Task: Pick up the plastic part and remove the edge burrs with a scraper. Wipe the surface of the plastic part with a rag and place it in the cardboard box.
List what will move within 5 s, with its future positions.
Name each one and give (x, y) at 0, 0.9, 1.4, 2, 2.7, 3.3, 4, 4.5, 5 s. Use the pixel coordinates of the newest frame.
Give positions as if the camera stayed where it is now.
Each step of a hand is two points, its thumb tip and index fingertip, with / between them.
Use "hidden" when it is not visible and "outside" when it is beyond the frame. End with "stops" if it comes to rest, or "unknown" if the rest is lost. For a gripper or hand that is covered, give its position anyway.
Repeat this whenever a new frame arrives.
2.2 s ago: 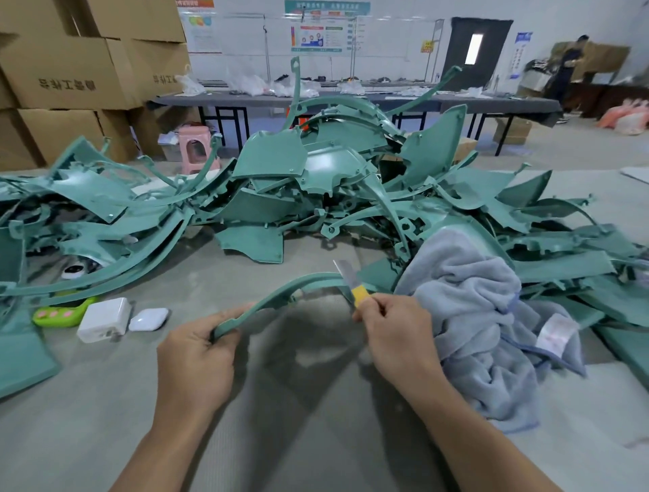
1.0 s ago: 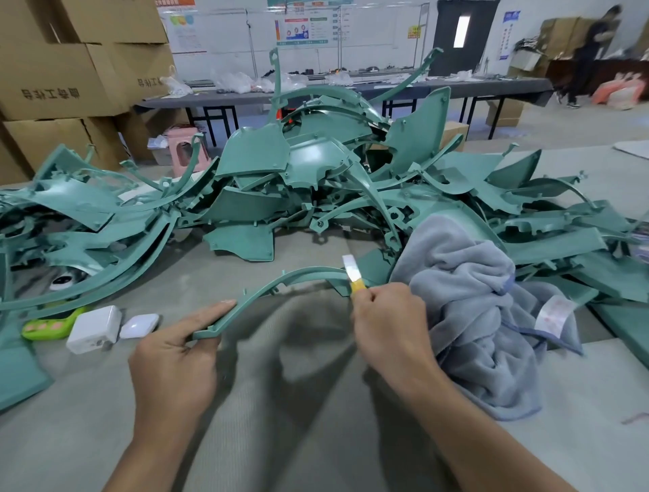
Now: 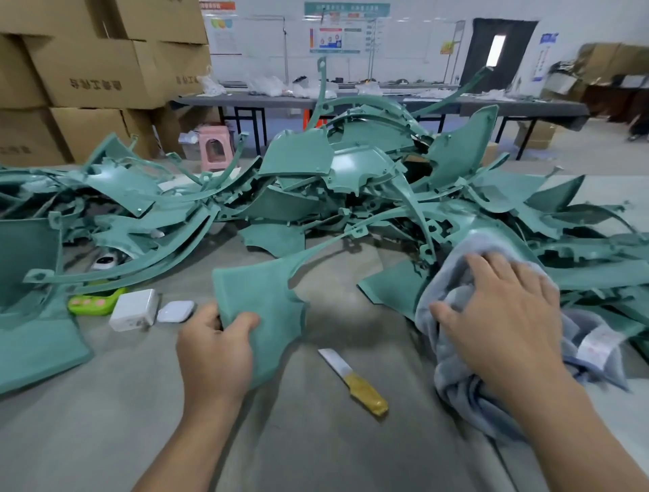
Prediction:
green curved plastic part: (264, 304) (267, 310) (304, 309) (312, 307) (288, 306) (272, 326) (277, 316) (279, 310) (328, 293)
grey-blue rag: (507, 335) (444, 347) (441, 353) (456, 349) (461, 347) (472, 351) (484, 348) (492, 347) (492, 347)
left hand: (251, 317)/(246, 319) (275, 343)/(287, 313) (298, 359)/(331, 293) (293, 358)/(325, 286) (275, 354)/(293, 325) (281, 349)/(307, 294) unknown
right hand: (438, 298)/(458, 275) (289, 286)/(291, 281) (347, 268)/(353, 278) (395, 274)/(407, 284) (372, 290)/(362, 290) (296, 288)/(278, 276) unknown

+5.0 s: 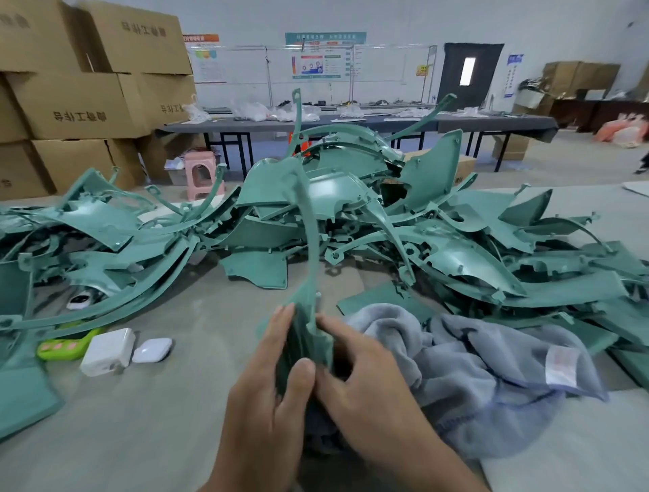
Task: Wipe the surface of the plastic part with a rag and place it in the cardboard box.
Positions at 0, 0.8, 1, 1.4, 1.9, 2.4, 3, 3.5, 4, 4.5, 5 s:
green curved plastic part: (304, 327) (261, 333) (242, 341) (264, 347) (272, 359) (317, 343) (308, 324) (268, 341) (308, 342) (253, 329) (286, 365)
grey-blue rag: (472, 375) (432, 369) (419, 382) (440, 379) (458, 368) (469, 379) (425, 382) (446, 397) (470, 371) (481, 382) (481, 382)
left hand: (314, 366)/(291, 300) (277, 349)/(284, 342) (271, 358)/(285, 348) (264, 368)/(247, 370) (250, 323)/(263, 334) (303, 375)/(287, 302) (309, 360)/(314, 343) (294, 380)/(298, 359) (291, 385)/(296, 370) (241, 335)/(234, 339) (273, 379)/(281, 338)
right hand: (307, 358)/(299, 311) (320, 323)/(324, 299) (264, 370)/(267, 323) (294, 334)/(296, 336) (378, 310)/(371, 316) (356, 313)/(369, 339) (379, 316)/(366, 315) (287, 360)/(288, 289) (405, 290)/(404, 253) (323, 342)/(317, 299) (312, 348)/(300, 344)

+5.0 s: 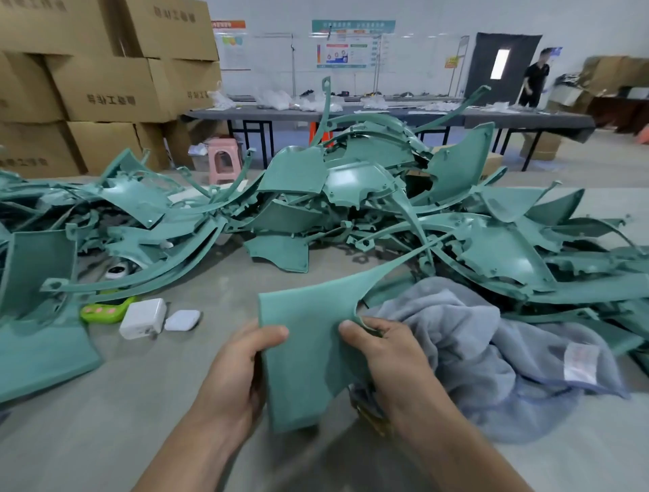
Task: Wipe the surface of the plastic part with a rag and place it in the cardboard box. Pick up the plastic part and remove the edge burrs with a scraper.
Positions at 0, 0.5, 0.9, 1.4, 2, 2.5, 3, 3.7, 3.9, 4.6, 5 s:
green curved plastic part: (309, 340) (336, 303) (356, 310) (567, 362) hidden hidden hidden hidden hidden hidden hidden
green curved plastic part: (357, 184) (357, 184) (357, 184) (357, 184) (357, 184) (357, 184) (357, 184) (357, 184) (357, 184) (357, 184) (326, 180)
left hand: (297, 351)/(304, 316) (342, 396)/(350, 296) (345, 339)/(313, 294) (535, 408)/(565, 360) unknown
right hand: (333, 327)/(322, 322) (328, 337)/(329, 320) (368, 314)/(360, 311) (588, 393)/(582, 361) unknown

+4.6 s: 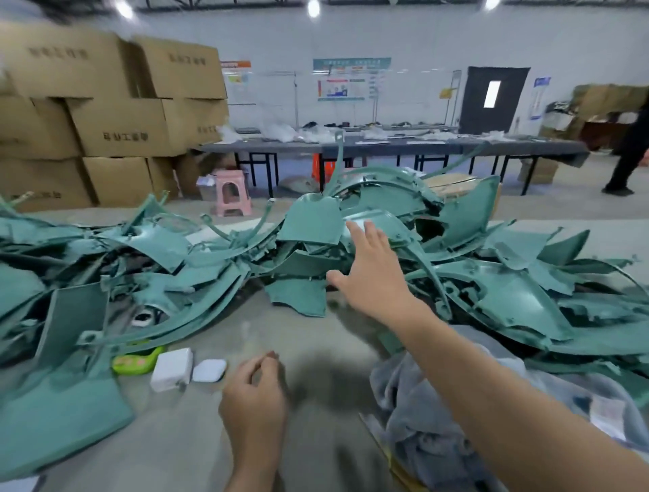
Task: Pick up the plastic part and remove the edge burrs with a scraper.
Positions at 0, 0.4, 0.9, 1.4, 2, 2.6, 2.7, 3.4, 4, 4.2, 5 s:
green curved plastic part: (383, 225) (344, 228) (344, 225) (285, 359) (315, 344) (319, 363) (318, 361) (332, 352) (335, 358) (342, 357) (339, 387)
yellow-handled scraper: (391, 459) (391, 459) (391, 459) (391, 459) (391, 459) (391, 456) (394, 431) (363, 390) (371, 374) (392, 355) (380, 372)
grey-blue rag: (461, 416) (461, 416) (461, 416) (461, 416) (527, 398) (494, 403) stops
left hand: (269, 360)/(279, 357) (277, 362)/(282, 348) (285, 360)/(292, 352) (259, 349)/(294, 340) (276, 375)/(289, 345) (290, 405)/(305, 349) (285, 399)/(304, 351) (317, 369)/(317, 351) (320, 370)/(318, 354) (319, 372)/(318, 352) (329, 375)/(335, 371)
right hand: (330, 270)/(352, 219) (361, 249)/(349, 227) (378, 234)/(348, 217) (320, 379)/(282, 383) (440, 393)/(427, 361) (397, 460)/(428, 471) (401, 450)/(421, 456) (365, 396)/(376, 415) (373, 385)/(378, 407) (390, 366)/(397, 392) (383, 385)/(388, 404)

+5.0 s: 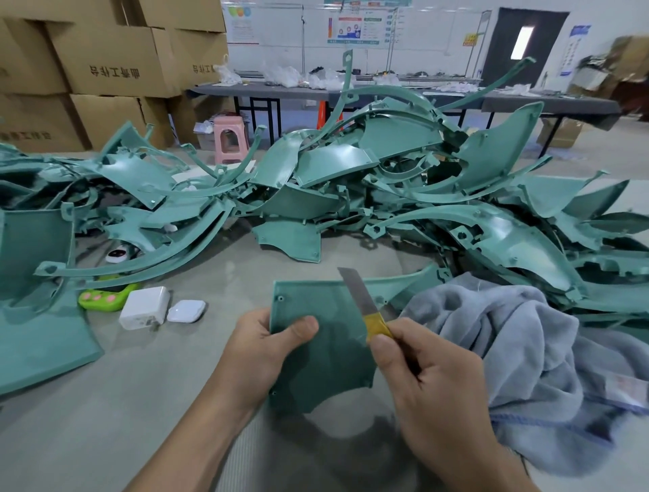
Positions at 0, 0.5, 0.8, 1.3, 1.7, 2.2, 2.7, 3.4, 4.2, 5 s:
green curved plastic part: (324, 335) (321, 313) (323, 318) (325, 319) (327, 318) (327, 322) (321, 329) (310, 342) (281, 331) (285, 311)
yellow-handled scraper: (373, 321) (396, 305) (409, 302) (414, 306) (430, 299) (401, 303) (355, 323) (376, 313) (427, 300) (364, 325)
left hand: (314, 321)/(323, 318) (307, 315)/(310, 305) (310, 320)/(316, 311) (313, 319)/(306, 304) (312, 322)/(307, 311) (313, 325)/(313, 313) (318, 330)/(318, 322) (273, 297)/(257, 339) (239, 282)/(243, 321) (272, 315)/(283, 336)
right hand: (376, 333)/(380, 355) (396, 313)/(404, 347) (404, 309)/(421, 350) (420, 310)/(434, 350) (435, 305)/(434, 336) (406, 312)/(416, 348) (364, 340)/(383, 368) (384, 328)/(395, 359) (436, 300)/(433, 334) (379, 339)/(391, 361)

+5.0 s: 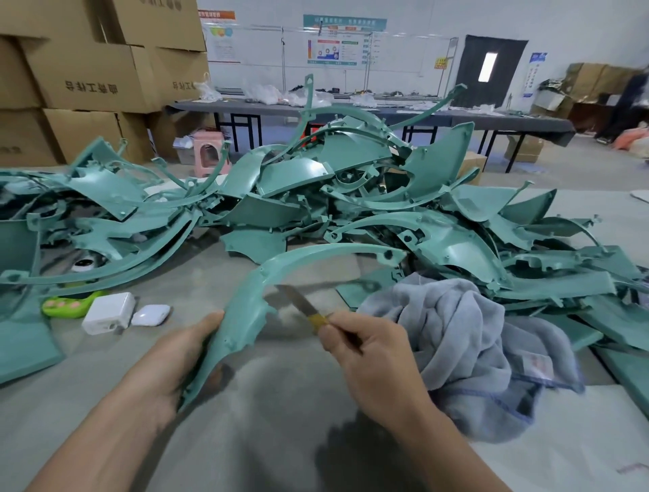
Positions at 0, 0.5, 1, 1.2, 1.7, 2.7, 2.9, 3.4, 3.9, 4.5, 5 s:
green curved plastic part: (243, 309) (255, 329) (266, 318) (265, 317) (253, 323) (259, 324) (267, 351) (266, 355) (267, 354) (266, 351) (272, 351)
yellow-handled scraper: (315, 320) (378, 274) (376, 275) (364, 289) (354, 292) (324, 310) (332, 311) (305, 358) (319, 342) (311, 364) (331, 340)
left hand: (231, 314)/(242, 333) (251, 352)/(275, 348) (241, 343)/(253, 350) (240, 337)/(249, 344) (219, 319)/(237, 324) (200, 340)/(249, 314) (219, 393)/(264, 366) (258, 359)/(243, 302) stops
right hand: (321, 327)/(335, 349) (384, 282)/(374, 308) (379, 281)/(366, 300) (367, 292)/(360, 298) (358, 299)/(349, 316) (328, 325)/(328, 336) (332, 317)/(320, 331) (312, 357)/(316, 376) (321, 340)/(332, 364) (318, 361)/(325, 380) (337, 344)/(344, 367)

